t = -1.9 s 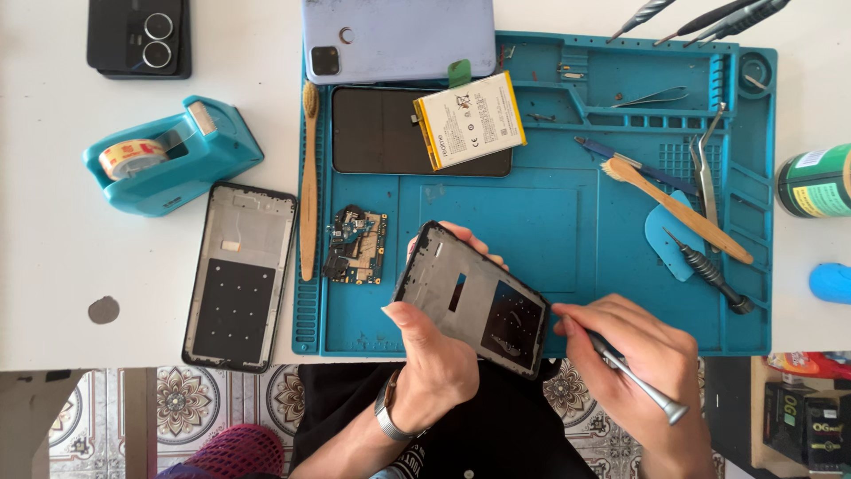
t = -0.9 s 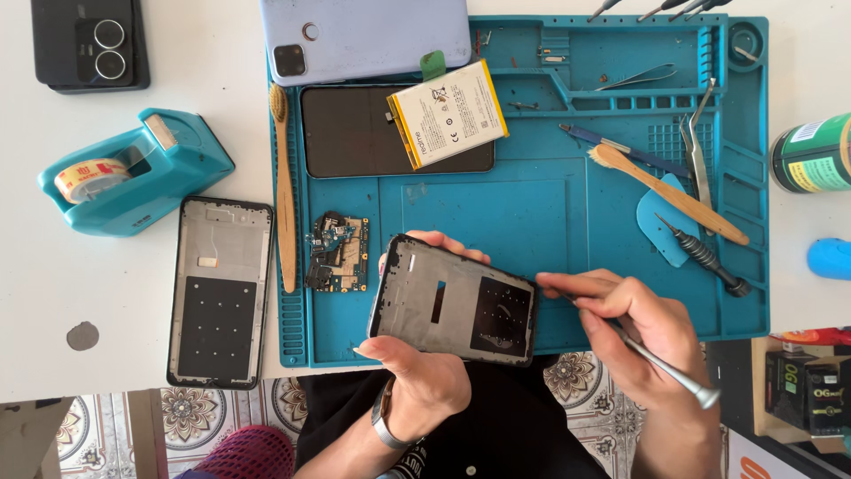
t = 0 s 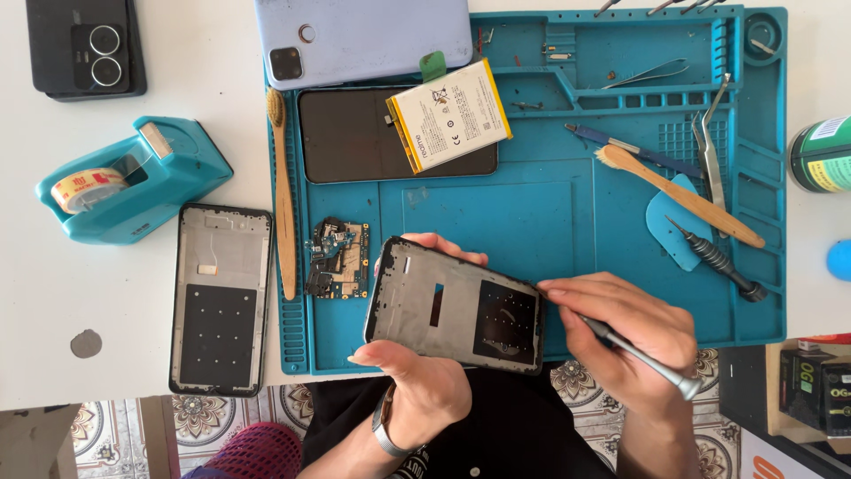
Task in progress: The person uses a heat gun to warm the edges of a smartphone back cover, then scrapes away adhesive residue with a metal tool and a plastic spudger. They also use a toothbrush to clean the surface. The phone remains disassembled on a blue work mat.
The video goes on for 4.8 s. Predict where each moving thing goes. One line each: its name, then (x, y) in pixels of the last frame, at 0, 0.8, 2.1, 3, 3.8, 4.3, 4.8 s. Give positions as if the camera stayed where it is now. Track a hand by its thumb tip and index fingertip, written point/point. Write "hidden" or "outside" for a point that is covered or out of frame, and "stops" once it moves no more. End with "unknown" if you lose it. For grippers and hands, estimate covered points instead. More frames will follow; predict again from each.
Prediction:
phone midframe with scuffed black patch: (455, 306) (454, 306) (455, 312) (475, 307) (511, 298) (513, 287) (506, 288)
silver precision screwdriver: (634, 351) (631, 351) (645, 341) (657, 308) (654, 362) (643, 370) (645, 377)
left hand: (354, 357)/(433, 244) (356, 357)/(434, 244) (366, 387)/(437, 258) (504, 377)/(434, 252) (483, 360)/(477, 276) (539, 346)/(555, 293) (539, 329)/(582, 292)
right hand: (563, 303)/(560, 285) (559, 301)/(553, 284) (574, 304)/(568, 292) (604, 269)/(592, 252) (620, 302)/(626, 273) (617, 332)/(634, 303) (626, 329)/(627, 308)

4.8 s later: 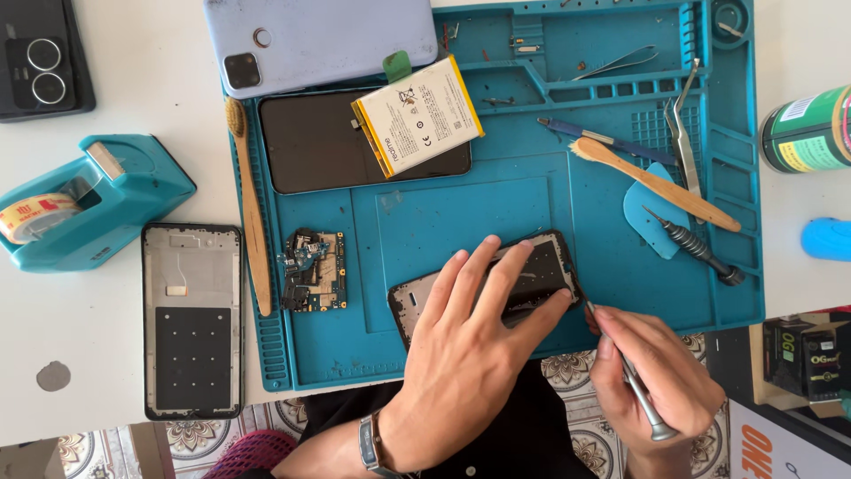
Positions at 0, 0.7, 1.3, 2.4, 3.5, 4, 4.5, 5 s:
phone midframe with scuffed black patch: (484, 290) (483, 292) (485, 291) (473, 292) (408, 338) (405, 355) (410, 343) (415, 340)
silver precision screwdriver: (629, 373) (611, 382) (617, 369) (677, 329) (712, 288) (659, 323) (616, 351) (578, 321)
bamboo toothbrush with pale bristles: (657, 182) (657, 182) (657, 182) (657, 182) (657, 182) (626, 181) (576, 286) (540, 258)
left hand: (520, 330)/(561, 290) (522, 332)/(569, 286) (529, 330)/(569, 282) (507, 324)/(553, 276) (478, 347)/(376, 234) (407, 297)/(400, 271) (413, 289)/(408, 271) (414, 286)/(407, 270)
right hand: (608, 324)/(609, 303) (595, 327)/(596, 306) (601, 318)/(600, 299) (634, 294)/(614, 266) (674, 215)/(658, 210) (635, 235)/(658, 216) (609, 335)/(576, 283) (569, 314)/(534, 257)

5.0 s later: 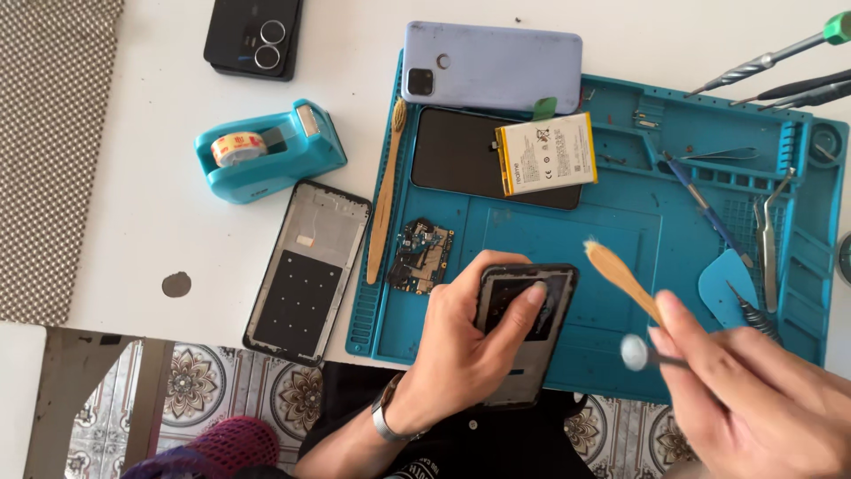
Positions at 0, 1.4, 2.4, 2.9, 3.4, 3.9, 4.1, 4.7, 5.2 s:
silver precision screwdriver: (668, 361) (652, 396) (588, 381) (586, 379) (579, 373) (582, 375) (585, 375) (578, 375) (572, 368)
bamboo toothbrush with pale bristles: (641, 298) (644, 277) stops
left hand: (534, 290)/(526, 276) (539, 295)/(539, 296) (535, 294)/(530, 295) (533, 290)/(528, 294) (530, 290)/(528, 291) (531, 288)/(528, 289) stops
right hand: (654, 356)/(641, 294) (636, 389)/(649, 363) (566, 336)/(568, 327) (563, 328)/(567, 319) (559, 327)/(559, 316) (564, 324)/(564, 313) (569, 323)/(569, 310) (560, 326)/(558, 313) (549, 322)/(548, 309)

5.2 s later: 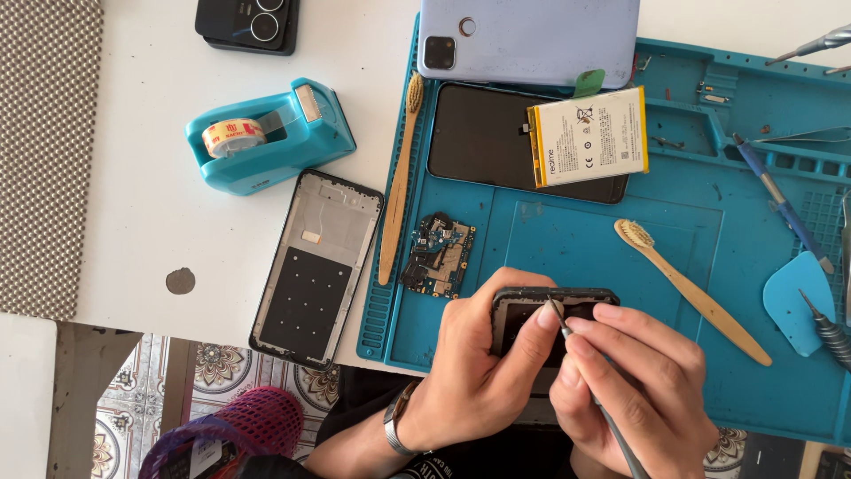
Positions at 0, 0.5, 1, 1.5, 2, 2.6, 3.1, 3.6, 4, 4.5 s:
phone midframe with scuffed black patch: (547, 359) (547, 360) (546, 363) (544, 363) (543, 368) (542, 371) (544, 363) (540, 372) (532, 371) (540, 369)
silver precision screwdriver: (601, 404) (601, 404) (618, 393) (618, 385) (613, 381) (623, 397) outside (744, 305) stops
blue-handled scalpel scraper: (783, 202) (783, 202) (783, 202) (783, 202) (783, 202) (783, 202) (783, 202) (789, 217) outside (672, 452)
left hand: (554, 310)/(554, 300) (554, 310)/(554, 297) (554, 302)/(554, 292) (554, 302)/(551, 295) (553, 306)/(553, 299) (560, 307)/(559, 296) (552, 296)/(550, 300) (556, 305)/(549, 313) (546, 301)/(542, 306) (538, 295)/(546, 303)
right hand: (575, 343)/(576, 333) (574, 343)/(577, 332) (578, 326)/(583, 314) (570, 325)/(580, 312) (557, 331)/(568, 319) (579, 322)/(586, 315) (718, 361)/(683, 364) (790, 250)/(808, 245) (788, 288)/(806, 292) (632, 403)/(660, 392)

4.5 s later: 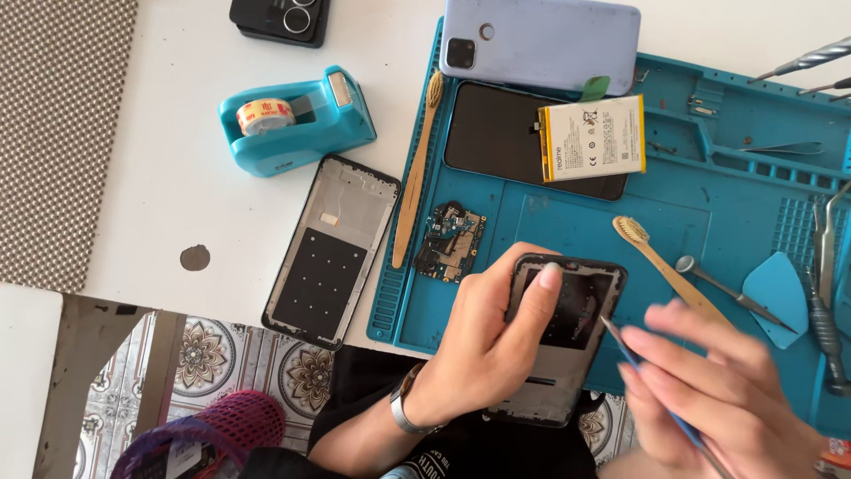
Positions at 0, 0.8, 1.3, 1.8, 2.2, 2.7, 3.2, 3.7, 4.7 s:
phone midframe with scuffed black patch: (556, 341) (552, 341) (558, 343) (559, 345) (558, 348) (557, 346) (556, 348) (556, 350) (578, 329)
blue-handled scalpel scraper: (675, 415) (672, 368) (671, 363) (673, 365) (671, 365) (671, 371) (661, 370) (690, 370) (620, 368)
left hand: (556, 272)/(561, 281) (564, 283)/(558, 291) (572, 286)/(560, 296) (576, 286)/(560, 299) (577, 287)/(565, 298) (578, 283)/(569, 291) (585, 288)/(575, 293) (582, 283)/(562, 302) (578, 295)/(578, 267)
right hand: (637, 375)/(664, 363) (603, 298)/(622, 294) (603, 302)/(634, 297) (610, 299)/(639, 298) (612, 292)/(626, 293) (615, 287)/(626, 291) (600, 283)/(616, 288) (623, 302)/(658, 304) (585, 310)/(610, 310)

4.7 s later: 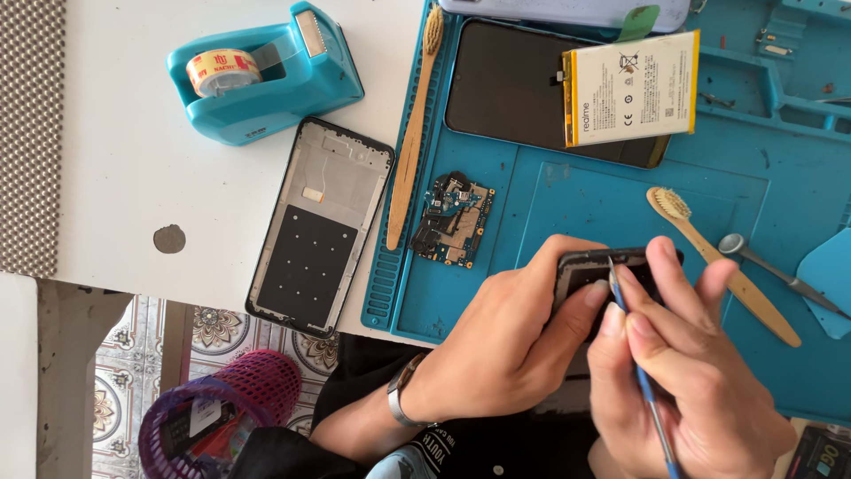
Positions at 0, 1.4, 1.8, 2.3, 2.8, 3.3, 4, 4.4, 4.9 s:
phone midframe with scuffed black patch: (596, 335) (587, 320) (591, 305) (594, 306) (583, 335) stops
blue-handled scalpel scraper: (646, 389) (605, 377) (591, 391) (601, 385) (691, 397) (678, 390) (685, 385) (714, 376) (691, 378)
left hand: (598, 295)/(600, 261) (583, 293)/(584, 249) (577, 298)/(576, 248) (576, 289)/(581, 241) (591, 290)/(576, 286) (595, 291)/(574, 281) (595, 288)/(574, 281) (595, 286)/(571, 279) (591, 281)/(570, 274)
right hand: (606, 309)/(637, 314) (581, 295)/(599, 315) (560, 297)/(577, 324) (561, 294)/(581, 314) (626, 318)/(664, 319) (613, 323)/(647, 320) (624, 317)/(660, 319) (657, 301)/(672, 313) (649, 305)/(684, 313)

